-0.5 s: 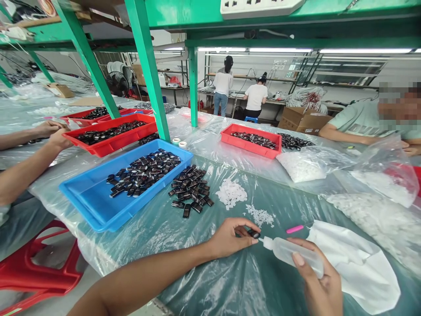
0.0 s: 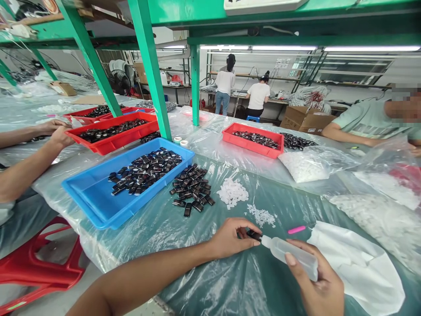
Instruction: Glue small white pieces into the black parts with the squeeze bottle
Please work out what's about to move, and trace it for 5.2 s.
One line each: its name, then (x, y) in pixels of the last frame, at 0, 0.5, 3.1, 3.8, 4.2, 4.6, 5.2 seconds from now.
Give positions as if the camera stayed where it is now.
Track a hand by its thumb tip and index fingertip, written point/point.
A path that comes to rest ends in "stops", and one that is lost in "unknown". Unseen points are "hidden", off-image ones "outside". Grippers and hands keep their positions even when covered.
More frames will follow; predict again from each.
translucent squeeze bottle: (291, 255) (303, 256) (281, 248) (281, 248) (280, 244) (298, 243) (294, 245)
small black plastic part: (254, 234) (255, 235) (258, 239) (258, 243) (257, 239) stops
left hand: (262, 245)/(263, 235) (263, 244)/(264, 235) (265, 247)/(269, 242) (267, 255)/(269, 246) (268, 252)/(268, 244) (265, 248)/(263, 238) (266, 250)/(262, 238)
right hand: (288, 251)/(290, 247) (300, 250)/(298, 242) unknown

